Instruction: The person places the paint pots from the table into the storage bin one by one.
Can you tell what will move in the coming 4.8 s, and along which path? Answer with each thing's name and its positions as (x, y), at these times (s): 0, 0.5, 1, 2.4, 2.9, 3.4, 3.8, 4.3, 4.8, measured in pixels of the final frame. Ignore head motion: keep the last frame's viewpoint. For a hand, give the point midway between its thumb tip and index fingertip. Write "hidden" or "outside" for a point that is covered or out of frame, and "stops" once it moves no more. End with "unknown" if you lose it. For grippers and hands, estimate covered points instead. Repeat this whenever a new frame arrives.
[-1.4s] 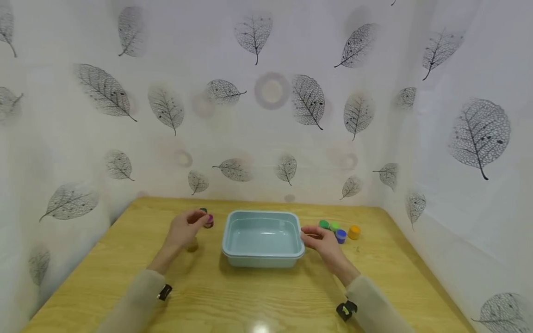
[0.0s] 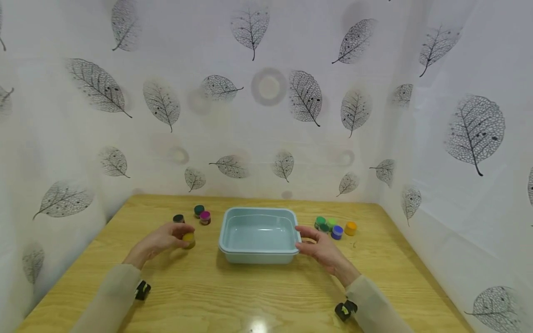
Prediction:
yellow paint pot: (189, 240) (189, 242) (189, 237) hidden (248, 219) (255, 220) (263, 219) (270, 222) (276, 225)
left hand: (191, 238) (190, 241) (191, 235) (229, 213) (253, 218) (260, 219) (266, 219) (274, 222) (280, 225)

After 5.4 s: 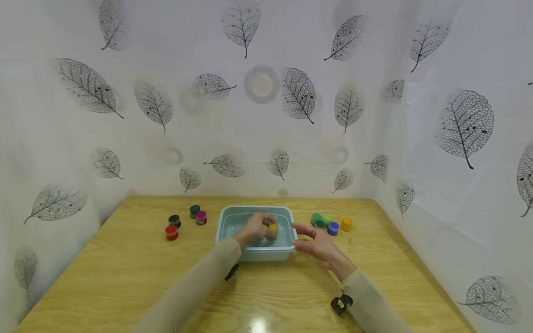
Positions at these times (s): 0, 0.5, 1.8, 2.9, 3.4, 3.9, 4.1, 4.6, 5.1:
left hand: (276, 230) (277, 230) (274, 227) (246, 210) (223, 208) (203, 210) (196, 212) (178, 215) (173, 225)

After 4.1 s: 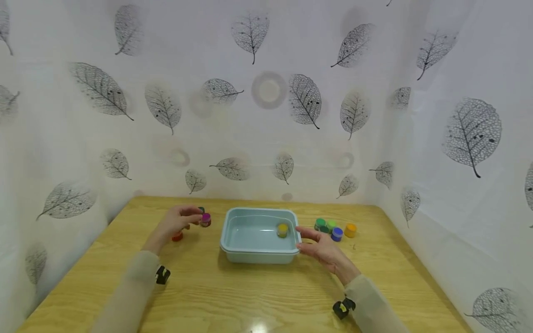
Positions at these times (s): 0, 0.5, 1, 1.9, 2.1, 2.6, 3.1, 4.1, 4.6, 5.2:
red paint pot: (177, 236) (177, 236) (177, 236) (177, 233) (177, 233) (177, 232) (179, 222) (201, 211) (219, 217) (233, 211)
left hand: (201, 214) (183, 216) (178, 225) (177, 233) (178, 234) (178, 233) (180, 222) (203, 210) (219, 211) (237, 210)

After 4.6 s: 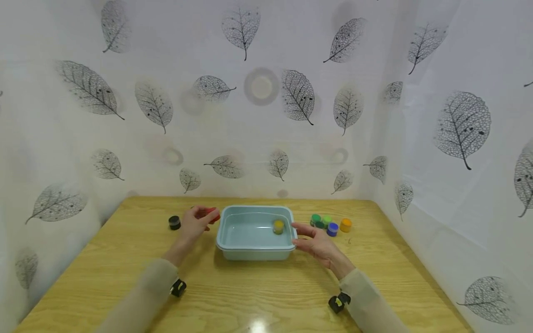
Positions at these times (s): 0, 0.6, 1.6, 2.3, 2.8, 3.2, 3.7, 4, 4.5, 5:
red paint pot: (214, 216) (228, 210) (249, 214) (266, 222) (271, 228) (276, 232) (278, 236) stops
left hand: (214, 210) (232, 208) (254, 213) (272, 223) (276, 230) (278, 233) stops

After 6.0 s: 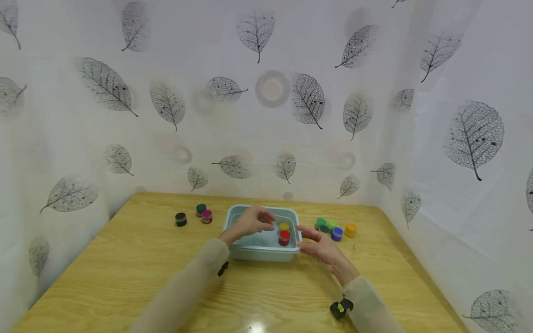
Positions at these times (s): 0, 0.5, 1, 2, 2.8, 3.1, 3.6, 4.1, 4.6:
magenta paint pot: (207, 216) (207, 216) (207, 216) (207, 216) (210, 219) (211, 220) (212, 210) (224, 203) (242, 207)
left hand: (274, 225) (249, 205) (226, 204) (207, 212) (213, 219) (214, 220) (215, 209) (228, 202) (246, 206)

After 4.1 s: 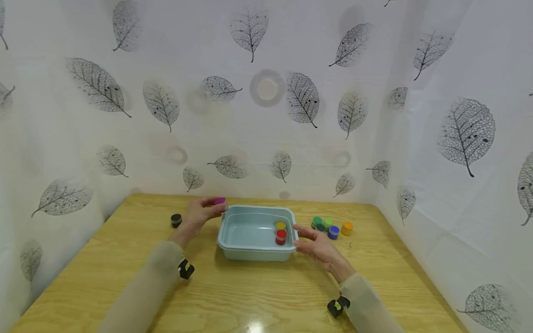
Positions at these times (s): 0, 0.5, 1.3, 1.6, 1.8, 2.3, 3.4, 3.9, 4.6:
magenta paint pot: (220, 203) (238, 207) (256, 218) (264, 220) (267, 222) (267, 228) stops
left hand: (223, 202) (242, 206) (260, 219) (268, 222) (270, 223) (269, 230) (268, 231) (267, 227) (260, 213)

